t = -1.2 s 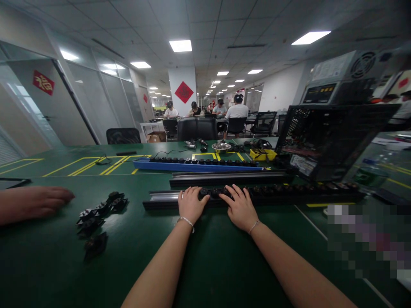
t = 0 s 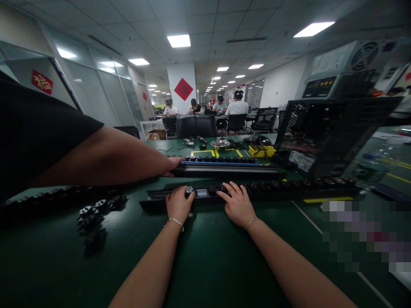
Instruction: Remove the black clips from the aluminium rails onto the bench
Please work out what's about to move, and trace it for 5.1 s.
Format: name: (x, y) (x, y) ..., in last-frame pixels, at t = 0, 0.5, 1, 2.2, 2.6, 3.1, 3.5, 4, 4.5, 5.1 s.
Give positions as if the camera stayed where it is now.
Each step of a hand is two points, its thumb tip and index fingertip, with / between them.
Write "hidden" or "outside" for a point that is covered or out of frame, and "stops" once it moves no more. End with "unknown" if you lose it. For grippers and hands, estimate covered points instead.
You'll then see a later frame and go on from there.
black plastic clip: (189, 192) (180, 194) (169, 194) (146, 196) (138, 197) (138, 196) (137, 197) (123, 201) (124, 204) (126, 207)
left hand: (192, 192)/(189, 187) (183, 194)/(180, 190) (171, 195)/(168, 190) (149, 195)/(147, 192) (141, 196)/(138, 193) (140, 196)/(138, 194) (140, 196)/(138, 194) (126, 201)/(124, 201) (132, 198)/(126, 192) (216, 212)/(217, 195)

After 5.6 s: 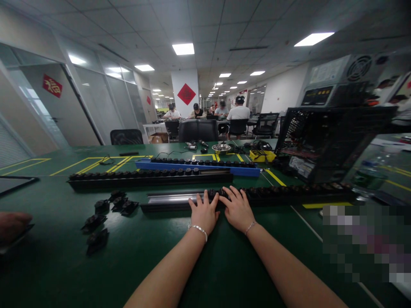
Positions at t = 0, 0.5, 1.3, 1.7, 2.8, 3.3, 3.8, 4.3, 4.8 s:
black plastic clip: (211, 194) (209, 195) (198, 196) (193, 195) (178, 197) (174, 196) (168, 197) (163, 196) (152, 197)
left hand: (219, 213)/(218, 194) (217, 211)/(214, 195) (206, 211)/(204, 195) (200, 211)/(198, 195) (187, 209)/(184, 197) (184, 207)/(179, 197) (180, 207)/(175, 196) (174, 202)/(170, 196) (161, 199)/(159, 197)

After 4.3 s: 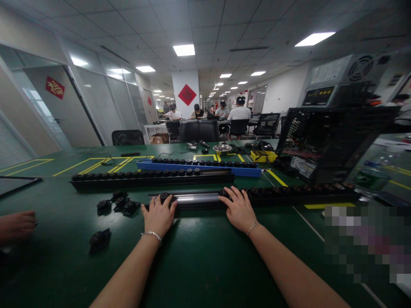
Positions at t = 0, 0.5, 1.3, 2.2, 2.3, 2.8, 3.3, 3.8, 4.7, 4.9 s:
black plastic clip: (164, 197) (153, 197) (140, 198) (131, 204) (130, 205) (125, 209) stops
black plastic clip: (222, 193) (222, 193) (222, 193) (222, 193) (222, 193) (222, 193) (223, 196) (217, 196) (205, 195) (202, 196)
left hand: (175, 203)/(171, 196) (162, 199)/(160, 197) (149, 198)/(147, 197) (137, 199)/(135, 202) (145, 196)/(143, 195) (226, 216)/(224, 199) (231, 213)/(229, 197) (225, 213)/(223, 197) (213, 210)/(210, 197) (211, 209)/(207, 197)
right hand: (229, 208)/(219, 197) (229, 209)/(219, 198) (229, 208)/(219, 197) (230, 208)/(219, 197) (230, 208)/(219, 197) (234, 205)/(229, 188) stops

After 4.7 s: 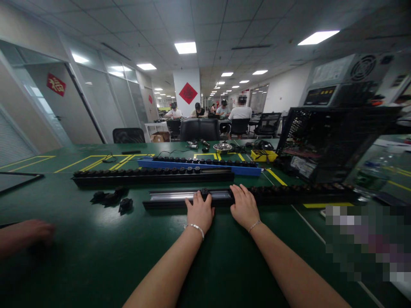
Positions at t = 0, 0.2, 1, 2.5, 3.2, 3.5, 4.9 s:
black plastic clip: (205, 193) (202, 194) (191, 193) (166, 194) (154, 195) (150, 195) (134, 199)
left hand: (213, 208)/(210, 195) (210, 207)/(207, 195) (201, 205)/(196, 197) (179, 203)/(172, 197) (165, 199)/(158, 198) (160, 199)/(155, 199) (145, 198)/(141, 195)

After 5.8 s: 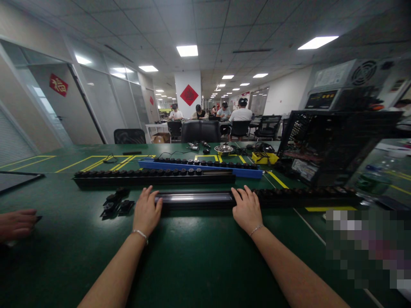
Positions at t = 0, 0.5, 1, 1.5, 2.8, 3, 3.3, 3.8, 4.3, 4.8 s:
black plastic clip: (234, 196) (231, 196) (228, 197) (221, 197) (207, 196) (204, 196) (202, 196) (193, 195) (186, 196) (184, 196)
left hand: (161, 199)/(158, 192) (188, 214)/(190, 199) (190, 215)/(198, 201) (206, 212)/(216, 202) (207, 207)/(211, 198) (204, 209)/(207, 197) (205, 212)/(209, 196) (202, 208)/(199, 196) (198, 202)/(193, 195) (193, 200)/(190, 194)
right hand: (238, 205)/(232, 190) (235, 205)/(231, 190) (234, 205)/(229, 190) (229, 209)/(222, 192) (232, 210)/(223, 195) stops

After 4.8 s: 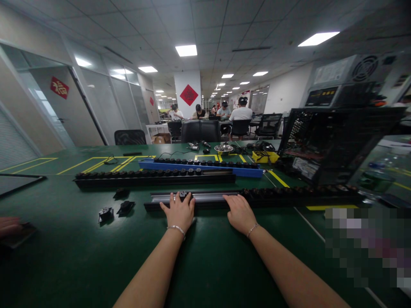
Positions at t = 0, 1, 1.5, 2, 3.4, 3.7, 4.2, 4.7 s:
black plastic clip: (184, 196) (176, 196) (170, 195) (160, 195) hidden (129, 206) (131, 209) (131, 209)
left hand: (193, 200)/(190, 194) (186, 199)/(184, 193) (178, 196)/(177, 193) (168, 195)/(167, 194) unknown
right hand: (231, 210)/(223, 196) (232, 210)/(222, 197) (232, 210)/(223, 197) (232, 210)/(223, 197) (232, 211)/(224, 197) (232, 210)/(224, 197) (237, 201)/(233, 190) (237, 198)/(238, 192)

